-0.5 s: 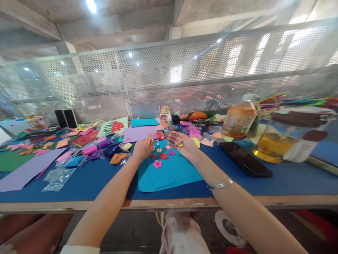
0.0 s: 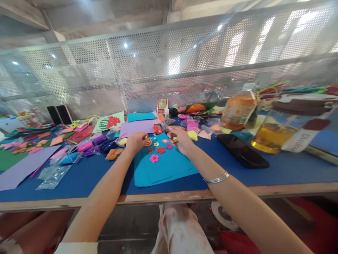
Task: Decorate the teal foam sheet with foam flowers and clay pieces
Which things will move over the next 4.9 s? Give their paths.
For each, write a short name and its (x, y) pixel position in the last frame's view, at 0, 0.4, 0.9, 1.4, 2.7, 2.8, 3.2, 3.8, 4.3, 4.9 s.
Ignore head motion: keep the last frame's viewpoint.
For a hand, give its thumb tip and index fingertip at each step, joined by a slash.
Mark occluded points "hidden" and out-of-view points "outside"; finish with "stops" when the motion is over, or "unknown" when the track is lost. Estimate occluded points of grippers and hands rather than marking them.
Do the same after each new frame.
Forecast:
yellow clay lump: (175, 140) hidden hidden hidden (171, 136) (171, 135) (169, 136) (169, 135) (171, 134) (180, 142)
left hand: (149, 139)/(146, 138) (143, 135)/(146, 132) (145, 135)/(145, 135) (141, 132)/(143, 128) (145, 134)/(145, 134) (144, 134)/(145, 133) (147, 136)/(145, 136) (143, 134)/(145, 131) (144, 134)/(145, 132) (146, 134)/(145, 133)
right hand: (168, 129)/(166, 129) (168, 140)/(163, 133) (162, 129)/(161, 136) (163, 127)/(162, 134) (161, 134)/(163, 141) (162, 134)/(162, 140) (163, 135)/(162, 135) (163, 135)/(162, 137) (164, 135)/(164, 137) (177, 145)/(171, 146)

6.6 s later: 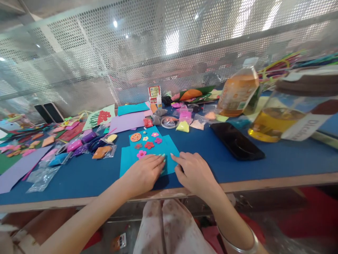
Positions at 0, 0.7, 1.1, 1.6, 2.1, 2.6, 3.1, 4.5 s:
left hand: (163, 168)/(169, 161) (151, 144)/(157, 138) (140, 137)/(147, 132) (138, 138)/(144, 134) (140, 140)/(145, 139) (140, 140)/(144, 139) (139, 140)/(144, 140) (137, 139)/(141, 139)
right hand: (180, 163)/(172, 158) (177, 162)/(163, 154) (175, 161)/(157, 153) (169, 156)/(152, 148) (167, 153)/(155, 147) (169, 152)/(156, 148) (169, 152)/(153, 145) (173, 157)/(153, 151)

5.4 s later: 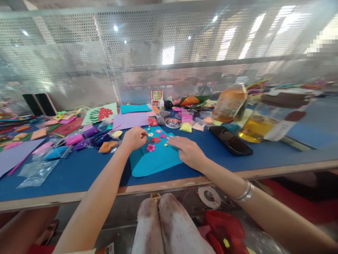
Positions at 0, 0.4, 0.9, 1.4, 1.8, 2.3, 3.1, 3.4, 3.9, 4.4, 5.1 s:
right hand: (181, 148)/(165, 143) (178, 154)/(163, 147) (179, 147)/(164, 139) (175, 146)/(157, 138) (174, 144)/(156, 140) (172, 143)/(159, 137) (174, 143)/(159, 136) (175, 143)/(161, 136) (174, 144)/(161, 139) (174, 143)/(160, 136) (174, 146)/(158, 136)

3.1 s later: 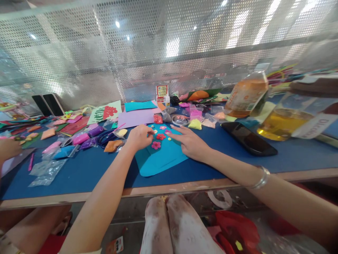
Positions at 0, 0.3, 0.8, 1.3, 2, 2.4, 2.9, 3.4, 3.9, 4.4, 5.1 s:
yellow clay lump: hidden hidden hidden hidden hidden hidden hidden (173, 131) hidden hidden (184, 117)
left hand: (150, 135)/(154, 135) (150, 136)/(154, 135) (151, 136)/(154, 136) (151, 134)/(154, 134) (151, 135)/(155, 135) (151, 135)/(155, 134) (173, 136)/(170, 128) (172, 134)/(172, 131) (168, 133)/(167, 125) (168, 132)/(167, 131) (155, 129)/(157, 123)
right hand: (183, 141)/(166, 134) (184, 142)/(168, 134) (183, 142)/(169, 137) (183, 142)/(167, 134) (183, 145)/(165, 134) (183, 145)/(165, 133) (170, 133)/(159, 112) (169, 129)/(157, 121) (165, 131)/(161, 136) (166, 129)/(164, 135) (178, 122)/(175, 119)

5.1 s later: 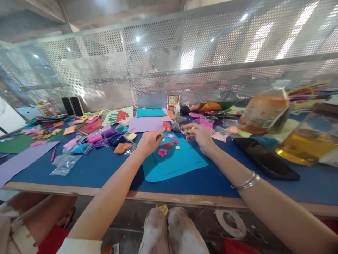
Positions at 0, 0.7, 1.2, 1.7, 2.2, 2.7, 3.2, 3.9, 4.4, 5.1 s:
left hand: (163, 136)/(165, 131) (160, 135)/(164, 131) (160, 136)/(164, 133) (159, 133)/(161, 131) (154, 132)/(158, 129) (155, 133)/(158, 130) (156, 133)/(158, 132) (159, 135)/(158, 134) (155, 133)/(158, 130) (179, 148)/(174, 143)
right hand: (187, 133)/(183, 129) (183, 133)/(180, 132) (186, 128)/(184, 125) (190, 130)/(184, 128) (188, 136)/(186, 139) (188, 140)/(186, 143) (189, 143)/(188, 147) (186, 141)/(183, 146) (184, 136)/(175, 132) (174, 141)/(180, 149)

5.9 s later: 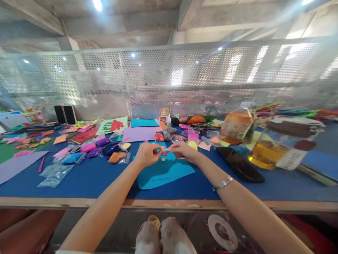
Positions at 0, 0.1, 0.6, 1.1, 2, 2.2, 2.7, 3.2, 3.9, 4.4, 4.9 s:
left hand: (164, 150)/(163, 150) (161, 148)/(160, 148) (155, 143)/(158, 139) (155, 146)/(158, 142) (158, 149)/(159, 148) (156, 147)/(159, 145) (157, 149)/(159, 149) (155, 149)/(160, 146) (158, 151)/(159, 151) (156, 149)/(160, 145) (157, 149)/(160, 148)
right hand: (168, 150)/(170, 153) (169, 149)/(171, 151) (169, 146)/(171, 149) (171, 141)/(179, 146) (172, 143)/(176, 148) (173, 142)/(175, 146) (180, 143)/(176, 141) (179, 146)/(174, 142) (178, 149)/(175, 143) (176, 147)/(175, 141) (173, 140)/(173, 145)

